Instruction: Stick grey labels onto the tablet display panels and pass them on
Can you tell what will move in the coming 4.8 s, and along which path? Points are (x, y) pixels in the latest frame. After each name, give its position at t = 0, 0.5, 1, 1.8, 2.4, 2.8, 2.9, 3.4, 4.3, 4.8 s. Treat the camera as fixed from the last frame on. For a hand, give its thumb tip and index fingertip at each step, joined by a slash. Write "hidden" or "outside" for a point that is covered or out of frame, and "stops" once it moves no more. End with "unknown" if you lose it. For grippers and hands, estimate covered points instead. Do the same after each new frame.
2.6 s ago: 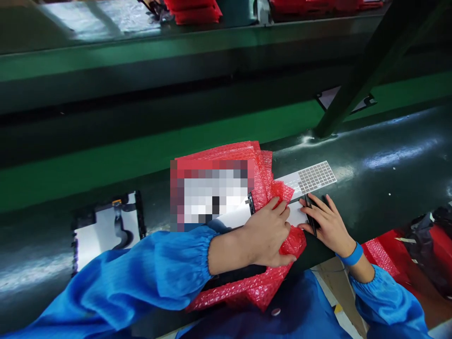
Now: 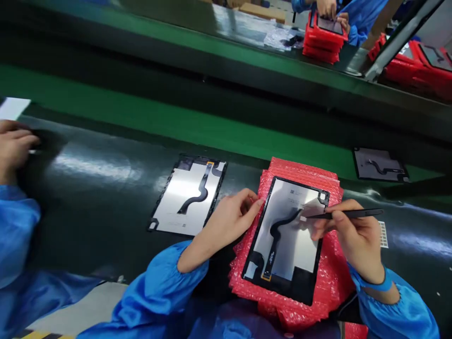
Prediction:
black tweezers: (346, 214) (297, 205) (296, 206) (305, 203) (313, 205) (313, 203) (313, 202) (391, 219) (376, 217) (379, 223)
tablet display panel: (286, 240) (286, 240) (286, 240) (286, 240) (286, 240) (286, 240) (286, 240) (287, 188) (276, 136) (276, 136)
tablet display panel: (380, 165) (380, 165) (380, 165) (380, 165) (380, 165) (380, 165) (380, 165) (380, 165) (301, 150) (292, 135)
red bubble wrap bag: (287, 243) (287, 243) (287, 243) (287, 243) (287, 243) (287, 243) (287, 243) (283, 194) (275, 134) (275, 134)
left hand: (264, 203)/(261, 208) (262, 222)/(255, 223) (261, 219)/(262, 218) (260, 214)/(257, 220) (265, 222)/(260, 231) (274, 213)/(270, 218) (275, 213)/(269, 220) (276, 164)/(267, 157) (293, 152)/(282, 150) (288, 123)/(281, 125)
right hand: (335, 211)/(329, 214) (283, 204)/(284, 207) (281, 207)/(280, 208) (292, 199)/(292, 204) (302, 200)/(298, 205) (306, 197)/(301, 202) (306, 197)/(301, 203) (379, 208)/(371, 207) (375, 208)/(366, 209) (368, 219)/(365, 220)

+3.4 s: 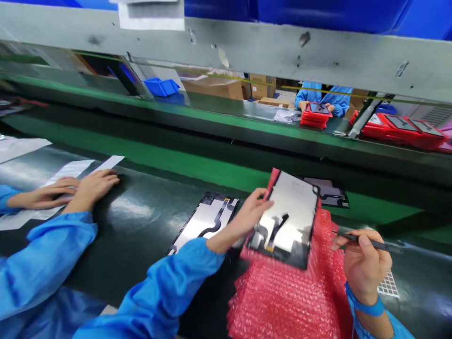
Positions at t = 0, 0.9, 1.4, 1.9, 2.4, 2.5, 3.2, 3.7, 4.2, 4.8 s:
black tweezers: (367, 243) (373, 252) (382, 262) (378, 268) (378, 267) (379, 267) (349, 250) (347, 250) (346, 250) (386, 288)
tablet display panel: (285, 218) (274, 180) stops
tablet display panel: (327, 192) (310, 191) (301, 181) (283, 263) (287, 266) (287, 267) (294, 259) stops
red bubble wrap bag: (281, 224) (274, 179) stops
left hand: (276, 199)/(270, 195) (294, 192)/(284, 190) (287, 170)/(282, 171) (301, 213)/(292, 209) (291, 213)/(284, 207) (288, 213)/(280, 199) (318, 298)/(319, 272) (318, 298)/(319, 265) (318, 298)/(319, 259) (337, 317)/(335, 280)
right hand: (356, 234)/(351, 234) (369, 242)/(364, 245) (367, 256)/(369, 259) (362, 262)/(366, 266) (364, 261)/(367, 267) (366, 261)/(369, 267) (340, 246)/(337, 250) (338, 247)/(336, 251) (337, 246)/(335, 251) (376, 279)/(374, 282)

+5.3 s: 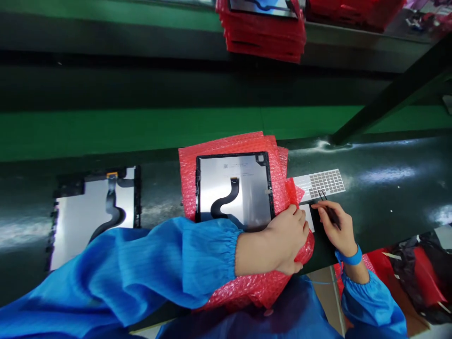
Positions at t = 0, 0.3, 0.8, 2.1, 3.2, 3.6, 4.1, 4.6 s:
black tweezers: (329, 209) (340, 218) (338, 224) (336, 221) (214, 171) (219, 175) (217, 175) (221, 171)
left hand: (304, 266)/(304, 221) (300, 265)/(305, 229) (297, 265)/(302, 232) (299, 266)/(302, 234) (199, 201)/(202, 205) (196, 202)/(198, 209) (195, 198)/(200, 208) (194, 192)/(199, 203)
right hand: (321, 210)/(319, 203) (336, 216)/(325, 213) (328, 222)/(325, 223) (326, 219)/(326, 223) (194, 171)/(213, 179) (203, 177)/(216, 182) (201, 178)/(212, 182) (204, 169)/(220, 176)

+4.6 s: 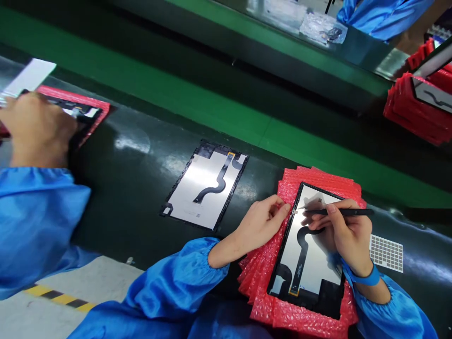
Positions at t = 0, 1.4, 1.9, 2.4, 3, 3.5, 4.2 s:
black tweezers: (339, 212) (370, 246) (369, 257) (369, 251) (374, 251) (415, 251) (392, 255)
tablet display panel: (313, 250) (322, 128) (316, 132) stops
tablet display panel: (206, 186) (206, 186) (207, 188) (208, 189) (323, 310) (309, 241) (319, 246)
red bubble wrap bag: (313, 252) (326, 136) stops
left hand: (291, 207)/(285, 216) (299, 105)/(294, 104) unknown
right hand: (328, 204)/(327, 212) (359, 239)/(353, 230) (354, 247)/(352, 239) (355, 241)/(352, 234) (363, 242)/(355, 234) (405, 238)/(395, 232) (380, 249)/(372, 247)

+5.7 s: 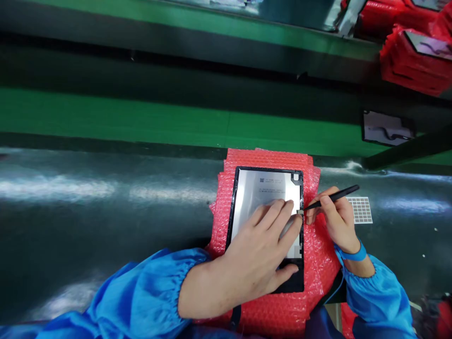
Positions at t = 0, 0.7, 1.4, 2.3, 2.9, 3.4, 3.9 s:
black tweezers: (332, 198) (331, 199) (331, 199) (332, 200) (352, 198) (361, 240) (328, 269)
left hand: (297, 264)/(298, 217) (296, 263)/(298, 217) (295, 264)/(297, 215) (294, 264)/(300, 216) (291, 264)/(297, 214) (330, 304)/(333, 258) unknown
right hand: (321, 195)/(318, 203) (319, 197)/(316, 204) (318, 197)/(315, 205) (319, 198)/(316, 204) (343, 196)/(336, 200) (353, 234)/(345, 230) (319, 259)/(312, 246)

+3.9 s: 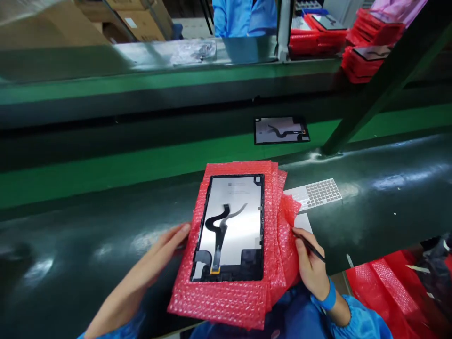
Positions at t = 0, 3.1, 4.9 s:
black tweezers: (309, 246) hidden (366, 211)

